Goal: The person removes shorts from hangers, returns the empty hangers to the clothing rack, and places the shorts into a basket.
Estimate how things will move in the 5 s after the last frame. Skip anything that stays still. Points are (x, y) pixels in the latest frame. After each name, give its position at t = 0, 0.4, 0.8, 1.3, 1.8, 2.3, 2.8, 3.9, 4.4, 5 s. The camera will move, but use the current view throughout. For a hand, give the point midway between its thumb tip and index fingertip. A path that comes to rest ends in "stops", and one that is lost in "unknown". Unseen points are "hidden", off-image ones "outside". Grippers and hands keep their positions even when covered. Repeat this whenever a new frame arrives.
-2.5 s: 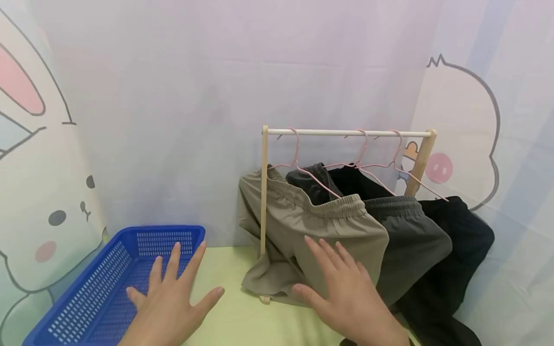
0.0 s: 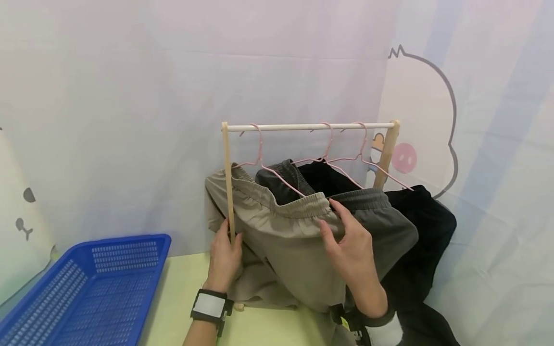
khaki shorts: (279, 240) (278, 240) (277, 241) (278, 241) (286, 236) (299, 242) (322, 256) (323, 277) (281, 285) (267, 291)
pink wire hanger: (261, 166) (260, 166) (258, 166) (259, 165) (271, 157) (285, 157) (316, 161) (315, 181) (269, 195) (252, 206)
left hand: (239, 225) (239, 227) (240, 228) (240, 228) (240, 228) (240, 228) (241, 228) (208, 206) (206, 222) (194, 236)
right hand: (329, 210) (330, 212) (330, 215) (333, 212) (349, 209) (375, 208) (415, 214) (434, 223) (377, 218) (351, 224)

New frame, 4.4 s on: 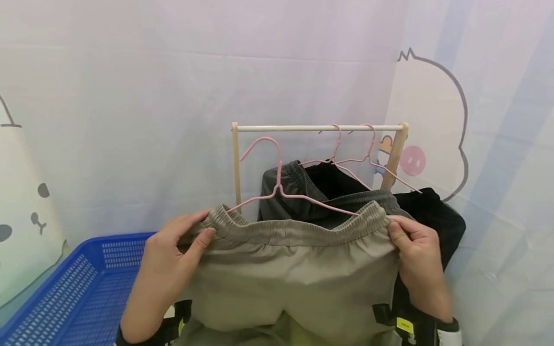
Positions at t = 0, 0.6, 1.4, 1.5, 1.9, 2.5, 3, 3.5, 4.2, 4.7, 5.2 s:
khaki shorts: (290, 284) (275, 289) (264, 292) (262, 292) (263, 294) (247, 298) (248, 299) (254, 293) (248, 298) stops
pink wire hanger: (279, 194) (261, 204) (257, 210) (255, 210) (253, 213) (232, 224) (231, 225) (225, 221) (226, 220) (240, 225) (257, 230)
left hand: (217, 220) (204, 233) (200, 236) (198, 236) (202, 236) (225, 229) (224, 228) (218, 225) (218, 225) (231, 229) (246, 232)
right hand: (385, 219) (359, 224) (337, 224) (335, 226) (334, 230) (313, 237) (314, 240) (343, 241) (339, 269) (344, 225) (300, 239)

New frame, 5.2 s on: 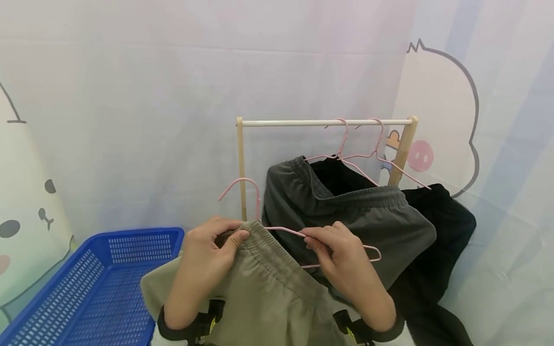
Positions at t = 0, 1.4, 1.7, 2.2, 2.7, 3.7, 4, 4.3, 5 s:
khaki shorts: (255, 298) (260, 307) (260, 308) (256, 310) (257, 310) (271, 312) (281, 316) stops
pink wire hanger: (262, 228) (339, 206) (352, 208) (374, 211) (379, 212) (396, 204) (395, 205) (398, 203) (395, 200)
left hand: (252, 229) (237, 233) (238, 236) (226, 237) (223, 236) (254, 248) (252, 246) (246, 237) (249, 191)
right hand: (306, 237) (382, 228) (396, 232) (419, 239) (426, 239) (443, 238) (441, 238) (443, 238) (439, 235)

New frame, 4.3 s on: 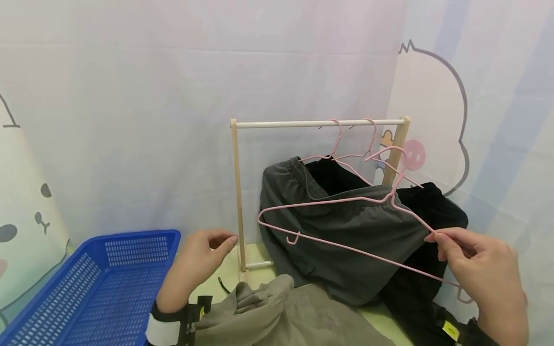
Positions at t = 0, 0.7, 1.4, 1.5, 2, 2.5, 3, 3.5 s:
pink wire hanger: (390, 202) (387, 199) (366, 192) (358, 183) (288, 147) (275, 165) stops
left hand: (241, 237) (245, 192) (248, 195) (248, 195) (248, 195) (248, 195) (248, 195) (243, 195)
right hand: (434, 235) (430, 233) (409, 219) (401, 210) (327, 169) (313, 186) (315, 188) (317, 192)

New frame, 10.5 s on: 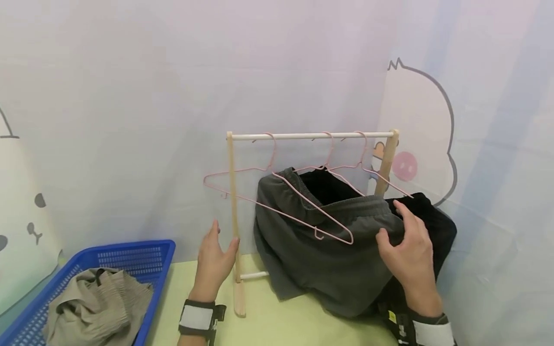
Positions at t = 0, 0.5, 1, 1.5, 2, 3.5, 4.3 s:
dark gray shorts: (327, 248) (327, 248) (318, 244) (320, 238) (329, 245) (368, 318) hidden
pink wire hanger: (326, 167) (326, 167) (324, 167) (329, 161) (340, 167) (377, 258) hidden
left hand: (231, 230) (241, 229) stops
right hand: (389, 215) (383, 217) (383, 221) (393, 218) (412, 225) (484, 322) unknown

